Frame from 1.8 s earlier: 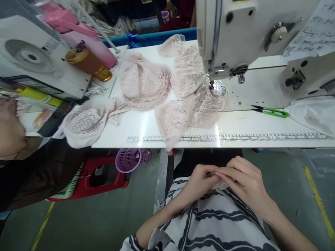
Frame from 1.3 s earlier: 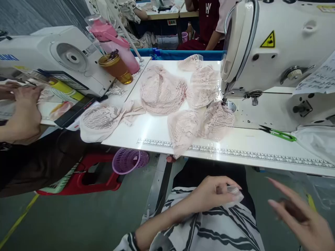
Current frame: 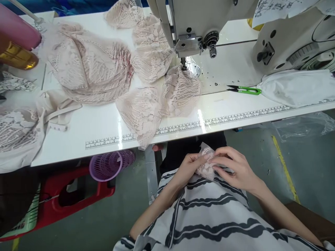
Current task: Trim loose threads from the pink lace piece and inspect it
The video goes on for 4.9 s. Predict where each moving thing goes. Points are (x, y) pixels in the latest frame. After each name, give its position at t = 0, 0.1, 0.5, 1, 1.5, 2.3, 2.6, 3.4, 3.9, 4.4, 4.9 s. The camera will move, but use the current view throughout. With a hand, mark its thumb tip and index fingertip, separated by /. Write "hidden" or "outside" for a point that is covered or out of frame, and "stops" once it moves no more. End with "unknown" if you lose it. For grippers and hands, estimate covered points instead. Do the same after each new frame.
pink lace piece: (206, 163) (207, 164) (208, 163) (207, 153) (205, 154) (204, 158) (194, 151) (202, 148) (203, 148) stops
left hand: (208, 156)/(207, 167) (209, 156)/(208, 168) (211, 153)/(210, 164) (205, 145)/(199, 159) (202, 147)/(201, 158) (202, 149)/(196, 155) (194, 147)/(189, 154) (199, 146)/(201, 142) (204, 151)/(201, 141) (204, 151)/(202, 141) (206, 155)/(200, 140)
right hand: (218, 165)/(211, 164) (216, 164)/(211, 165) (218, 165)/(216, 167) (238, 164)/(235, 165) (213, 158)/(211, 161) (217, 163)/(216, 167) (248, 174)/(249, 177) (205, 163)/(201, 158) (211, 156)/(207, 156) (207, 161)/(205, 163) (208, 163)/(205, 165)

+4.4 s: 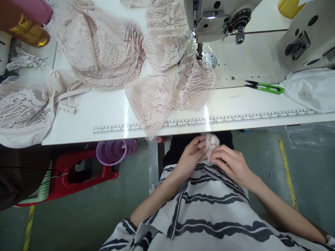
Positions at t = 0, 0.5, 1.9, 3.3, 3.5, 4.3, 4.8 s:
pink lace piece: (211, 145) (212, 146) (206, 154) (206, 150) (207, 149) (203, 147) (207, 149)
left hand: (212, 149)/(210, 138) (213, 153)/(208, 136) (215, 157)/(215, 161) (211, 152)/(210, 156) (211, 153)/(212, 155) (210, 152)/(209, 154) (207, 153)/(207, 154)
right hand: (214, 159)/(211, 161) (214, 162)/(211, 163) (221, 170)/(218, 173) (244, 165)/(238, 157) (226, 163)/(222, 153) (221, 157)/(216, 157) (225, 158)/(222, 162)

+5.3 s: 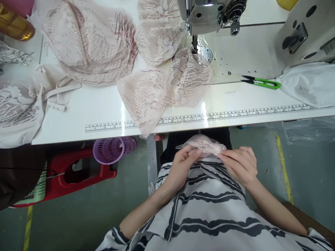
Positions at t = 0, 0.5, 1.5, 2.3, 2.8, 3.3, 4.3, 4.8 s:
pink lace piece: (204, 145) (205, 149) (198, 145) (200, 146) (214, 158) (215, 152) (221, 152) (224, 152)
left hand: (205, 149)/(207, 150) (204, 161)/(200, 143) (203, 160)/(206, 163) (204, 158)/(208, 161) (220, 161)/(222, 161) (213, 150)/(211, 149) (216, 147)/(222, 153) (224, 149)/(228, 156)
right hand: (222, 154)/(220, 157) (217, 161)/(213, 163) (223, 157)/(217, 155) (220, 153)/(219, 156) (232, 153)/(232, 158) unknown

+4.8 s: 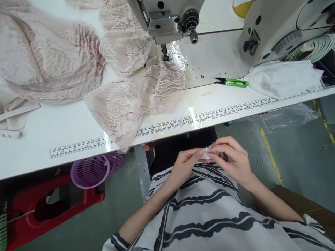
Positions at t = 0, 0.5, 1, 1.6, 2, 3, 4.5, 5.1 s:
left hand: (206, 150)/(212, 156) (205, 152)/(211, 156) (207, 154)/(209, 160) (206, 147)/(210, 154) (207, 153)/(212, 151) (206, 149)/(213, 148) (209, 153)/(207, 155) (204, 146)/(208, 149)
right hand: (214, 154)/(211, 154) (220, 144)/(219, 147) (214, 157)/(209, 148) (226, 142)/(225, 145) (226, 136)/(226, 138) (242, 138)/(241, 138) (215, 152)/(211, 154) (236, 149)/(233, 145)

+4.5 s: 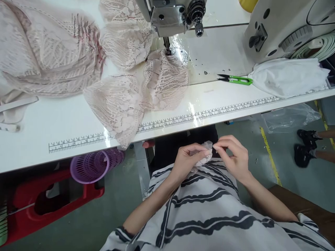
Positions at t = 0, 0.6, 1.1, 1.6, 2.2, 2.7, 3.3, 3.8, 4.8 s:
pink lace piece: (205, 154) (203, 152) (202, 152) (202, 154) (203, 164) (207, 154) (204, 153) (203, 153) (195, 156)
left hand: (210, 152)/(208, 153) (205, 144)/(210, 148) (209, 158)/(206, 138) (202, 154)/(203, 141) (207, 153)/(214, 143) (191, 153)/(197, 150) (182, 143)/(192, 141) (181, 143)/(189, 139) (177, 149)/(185, 142)
right hand: (216, 151)/(212, 153) (237, 148)/(235, 144) (208, 155)/(206, 156) (226, 147)/(227, 148) (211, 153)/(209, 151) (221, 141)/(222, 145) (223, 142)/(221, 146) (223, 142)/(220, 145) (212, 144)/(208, 145)

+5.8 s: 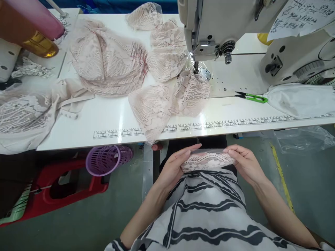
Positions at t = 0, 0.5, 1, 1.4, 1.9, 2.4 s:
pink lace piece: (207, 160) (208, 160) (208, 159) (208, 159) (207, 158) (190, 165)
left hand: (191, 150)/(198, 145) (190, 146)/(202, 144) (193, 144)/(205, 143) (193, 143)/(206, 142) (191, 142)/(204, 142) (181, 146)/(196, 147)
right hand: (228, 150)/(224, 152) (228, 149)/(224, 150) (227, 148)/(223, 148) (226, 148)/(222, 148) (225, 148)/(220, 149) (235, 69)/(216, 80)

